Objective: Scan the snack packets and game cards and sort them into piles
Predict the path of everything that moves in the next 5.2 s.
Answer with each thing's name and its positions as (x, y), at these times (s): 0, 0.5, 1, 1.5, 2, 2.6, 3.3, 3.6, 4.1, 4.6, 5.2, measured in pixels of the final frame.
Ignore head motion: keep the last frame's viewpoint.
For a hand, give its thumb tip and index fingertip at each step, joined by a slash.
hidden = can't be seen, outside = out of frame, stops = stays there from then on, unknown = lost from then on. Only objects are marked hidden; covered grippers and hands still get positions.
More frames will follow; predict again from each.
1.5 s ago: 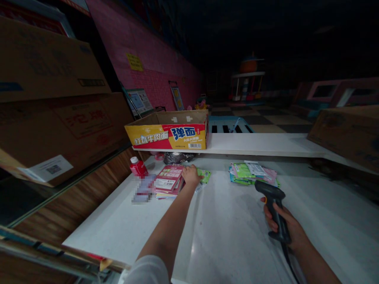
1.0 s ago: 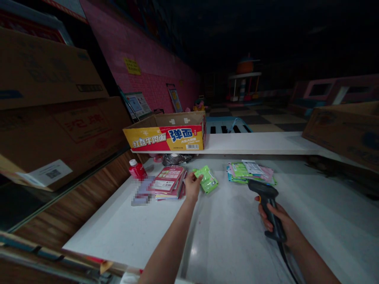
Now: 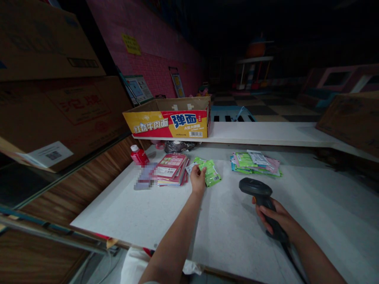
black handheld barcode scanner: (263, 200) (277, 194) (283, 191) (285, 189) (284, 190) (280, 195) (274, 195) (266, 198) (268, 198) (269, 198) (285, 193)
green snack packet: (211, 174) (212, 175) (222, 163) (242, 154) (245, 156) stops
white snack packet: (189, 169) (189, 169) (189, 169) (189, 169) (189, 169) (196, 173) (205, 166) (207, 170) (208, 169) (207, 169) (215, 165)
left hand: (206, 167)/(203, 168) (208, 167)/(204, 170) (220, 164)/(212, 160) (239, 152)/(235, 154) (232, 155)/(234, 155) (197, 177)/(194, 165) (204, 169)/(199, 167) (206, 171)/(203, 170) (206, 171)/(202, 168) (206, 170)/(202, 169) (213, 167)/(209, 169)
right hand: (258, 205)/(253, 203) (272, 191)/(266, 190) (279, 188)/(273, 187) (281, 184)/(274, 184) (280, 186)/(272, 185) (275, 192)/(267, 188) (269, 193)/(261, 190) (261, 199)/(254, 193) (262, 203)/(257, 199) (263, 198)/(258, 194) (278, 187)/(273, 186)

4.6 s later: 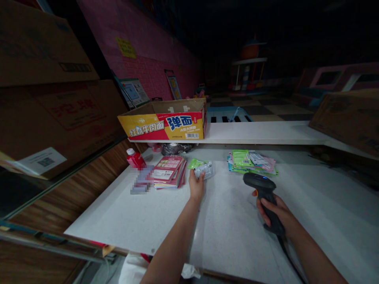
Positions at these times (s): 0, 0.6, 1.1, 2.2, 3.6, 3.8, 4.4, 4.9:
black handheld barcode scanner: (265, 197) (281, 191) (284, 189) (282, 189) (266, 197) (260, 200) (262, 200) (274, 193)
white snack packet: (204, 171) (211, 166) (239, 156) (245, 156) stops
green snack packet: (197, 164) (197, 164) (197, 164) (197, 164) (205, 170) (205, 172) (205, 172) (202, 171)
left hand: (203, 172)/(199, 170) (210, 169)/(206, 170) (234, 150)/(230, 155) (244, 168)/(241, 157) (204, 170)/(199, 169) (203, 169)/(198, 168) (203, 169)/(198, 168) (196, 166)/(193, 168)
right hand: (260, 198)/(255, 194) (274, 187)/(270, 185) (278, 184)/(273, 184) (276, 185)/(270, 185) (261, 196)/(254, 192) (256, 203)/(249, 196) (256, 204)/(252, 201) (269, 190)/(263, 189)

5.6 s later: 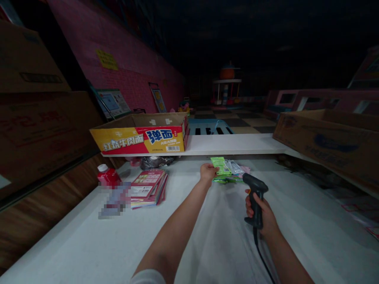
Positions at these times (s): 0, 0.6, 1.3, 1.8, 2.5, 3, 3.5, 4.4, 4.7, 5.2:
black handheld barcode scanner: (256, 197) (255, 197) (254, 198) (248, 206) (248, 208) (248, 207) (248, 207) (237, 207) (225, 215) (224, 226)
red game card pack: (146, 184) (146, 184) (146, 184) (146, 184) (153, 189) (153, 190) (154, 188) (185, 181) (181, 180) (181, 180)
left hand: (222, 167)/(218, 168) (226, 172)/(220, 164) (214, 180)/(212, 171) (161, 185)/(160, 178) (149, 193)/(136, 194) (149, 194)/(136, 196) (149, 193)/(134, 195) (180, 193)/(174, 190) (177, 194)/(173, 191) (177, 193)/(173, 191)
right hand: (252, 193)/(248, 192) (252, 193)/(247, 192) (250, 195)/(245, 194) (244, 205)/(239, 202) (245, 206)/(240, 204) (245, 205)/(239, 204) (245, 205)/(240, 204) (231, 206)/(228, 200) (215, 222)/(215, 212) (211, 231)/(214, 230)

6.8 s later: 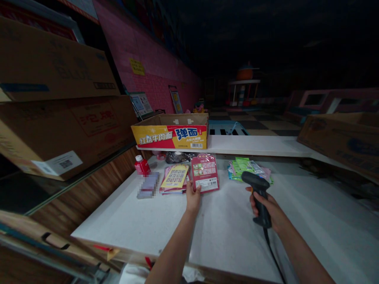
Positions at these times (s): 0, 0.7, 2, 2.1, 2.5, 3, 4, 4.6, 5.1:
black handheld barcode scanner: (259, 195) (273, 194) (272, 198) (272, 199) (271, 198) (261, 199) (251, 207) (252, 208) (256, 204)
red game card pack: (205, 173) (226, 204) (232, 190) stops
yellow game card pack: (176, 176) (176, 176) (179, 175) (178, 175) (176, 176) (204, 172) stops
left hand: (201, 185)/(196, 182) (212, 197)/(211, 192) (180, 179)/(172, 174) (180, 182)/(168, 179) (174, 179)/(169, 178) (201, 183)/(199, 184) stops
right hand: (252, 192)/(248, 189) (268, 192)/(262, 189) (266, 195)/(260, 192) (266, 196)/(260, 191) (266, 196)/(260, 192) (255, 197)/(256, 202) (245, 211)/(243, 210) (246, 212)/(243, 211) (250, 205)/(251, 209)

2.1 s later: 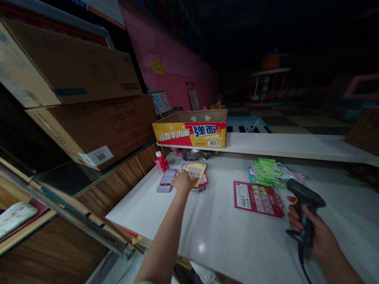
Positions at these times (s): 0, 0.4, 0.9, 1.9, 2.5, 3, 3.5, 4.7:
black handheld barcode scanner: (306, 209) (305, 208) (291, 208) (278, 216) (278, 216) (284, 213) (313, 207) (309, 208)
yellow game card pack: (195, 172) (193, 173) (223, 171) (219, 170) (219, 171) (222, 171) (248, 184) (260, 193)
left hand: (196, 178)/(185, 174) (191, 175)/(186, 174) (219, 182)/(216, 182) (214, 183)/(213, 183) (214, 183)/(212, 182) (216, 183)/(214, 181) (229, 181)/(222, 177) (249, 204)/(243, 188)
right hand: (298, 205)/(289, 198) (298, 205)/(289, 200) (283, 205)/(284, 210) (269, 219)/(266, 217) (271, 221)/(267, 217) (276, 213)/(277, 217) (307, 201)/(299, 199) (303, 201)/(297, 201)

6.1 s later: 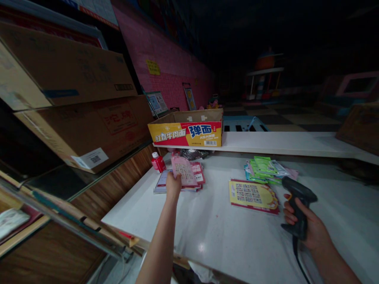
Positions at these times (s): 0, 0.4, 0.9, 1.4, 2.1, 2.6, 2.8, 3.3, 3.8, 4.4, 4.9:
black handheld barcode scanner: (299, 204) (294, 204) (276, 208) (276, 208) (275, 209) (275, 209) (278, 207) (300, 202) (303, 201) (300, 202) (298, 203)
pink game card pack: (184, 170) (218, 165) (216, 167) (216, 167) (218, 167) (221, 167) (220, 168) (228, 169) (249, 190) (253, 191) (252, 194)
left hand: (180, 173)/(178, 172) (215, 176)/(212, 172) (214, 179)/(212, 175) (214, 179)/(213, 178) (216, 179)/(214, 178) (218, 179)/(216, 178) (218, 179)/(216, 177) (221, 178)/(214, 172) (236, 175)/(231, 178) (246, 203)/(235, 186) (200, 174)/(191, 169)
right hand: (292, 200)/(289, 199) (288, 200)/(284, 203) (269, 211)/(267, 211) (268, 211)/(265, 211) (267, 212)/(264, 212) (267, 212)/(265, 213) (270, 208)/(270, 213) (295, 196)/(289, 198) (298, 195)/(290, 195) (294, 196)/(288, 196) (291, 199)/(287, 199)

